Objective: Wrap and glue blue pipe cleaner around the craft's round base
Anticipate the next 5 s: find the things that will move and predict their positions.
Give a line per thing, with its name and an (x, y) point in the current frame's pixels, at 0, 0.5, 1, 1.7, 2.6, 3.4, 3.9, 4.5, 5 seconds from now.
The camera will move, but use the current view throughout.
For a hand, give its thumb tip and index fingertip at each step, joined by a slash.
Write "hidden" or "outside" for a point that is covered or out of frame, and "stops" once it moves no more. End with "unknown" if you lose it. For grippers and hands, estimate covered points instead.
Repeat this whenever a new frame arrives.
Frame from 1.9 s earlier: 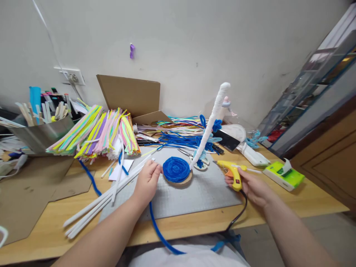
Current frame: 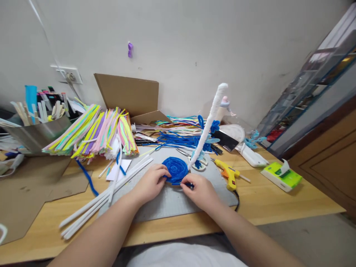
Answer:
left hand: (166, 179)/(172, 179) (164, 180)/(172, 180) (172, 182)/(172, 179) (174, 183)/(173, 180) (174, 183)/(180, 178) (175, 182)/(181, 185) (173, 183)/(178, 180) (173, 182)/(185, 180) (173, 182)/(183, 176)
right hand: (183, 185)/(181, 187) (183, 186)/(183, 189) (183, 185)/(184, 189) (187, 182)/(187, 184) (191, 181)/(188, 183) (189, 181)/(187, 182) (188, 179)/(186, 180) stops

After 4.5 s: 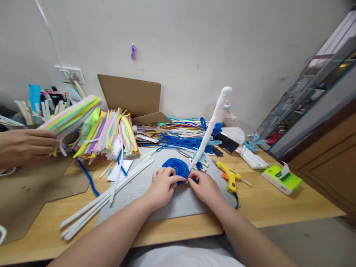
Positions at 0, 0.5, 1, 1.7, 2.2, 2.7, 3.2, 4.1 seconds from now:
long blue pipe cleaner: (183, 183) (183, 182) (188, 180) (193, 178) (190, 176) hidden hidden hidden
left hand: (175, 183)/(186, 181) (174, 183)/(185, 177) (175, 185)/(189, 181) (179, 183)/(188, 181) (178, 183)/(188, 182) (177, 183)/(188, 183) (169, 178)/(178, 185) (167, 180)/(177, 186)
right hand: (190, 179)/(189, 180) (190, 180)/(189, 180) (190, 179)/(189, 180) (200, 177)/(199, 178) (195, 168)/(195, 169) (192, 167)/(186, 164) (190, 179)/(189, 181) (187, 178)/(179, 168)

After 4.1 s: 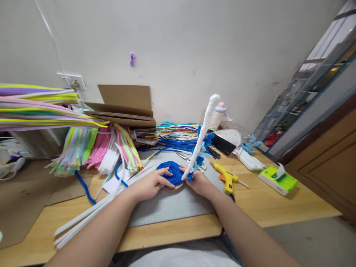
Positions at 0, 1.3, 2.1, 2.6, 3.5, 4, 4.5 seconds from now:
upright brown cardboard sheet: (126, 99) (128, 110) (135, 104) stops
left hand: (165, 183)/(175, 188) (136, 106)/(134, 105) (144, 118)/(144, 110) (170, 195)/(180, 178) (178, 185)/(175, 181) (173, 177)/(176, 181) (167, 185)/(165, 181)

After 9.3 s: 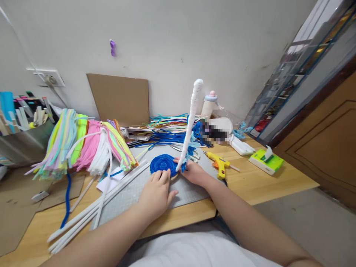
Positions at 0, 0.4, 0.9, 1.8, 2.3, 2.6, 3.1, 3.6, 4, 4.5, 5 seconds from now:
yellow hot glue gun: (220, 163) (220, 163) (220, 163) (218, 163) (232, 154) (222, 166) (190, 188) (195, 185) (193, 182) (184, 182) (189, 181)
long blue pipe cleaner: hidden hidden hidden (196, 217) (196, 217) (196, 217) (196, 217) (184, 220) stops
left hand: (176, 190)/(172, 173) (175, 182)/(176, 170) unknown
right hand: (179, 170)/(173, 160) (180, 171)/(172, 164) (180, 178)/(177, 164) (216, 167)/(225, 175) (231, 166)/(229, 162) (216, 173)/(212, 173) (185, 200)/(179, 192) (190, 199)/(185, 195) (189, 189)/(192, 192) (180, 188)/(182, 191) (183, 187)/(181, 186)

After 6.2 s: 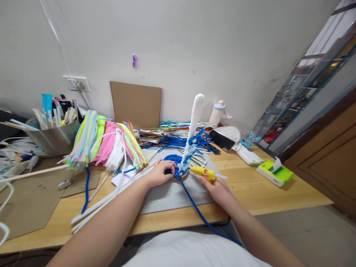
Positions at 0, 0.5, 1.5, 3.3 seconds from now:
yellow hot glue gun: (205, 174) (205, 174) (216, 174) (216, 174)
long blue pipe cleaner: (197, 211) (198, 210) (199, 195) (185, 157)
right hand: (201, 176)/(200, 181) (201, 176)/(201, 182) (214, 153)/(225, 163) (196, 113)/(196, 114)

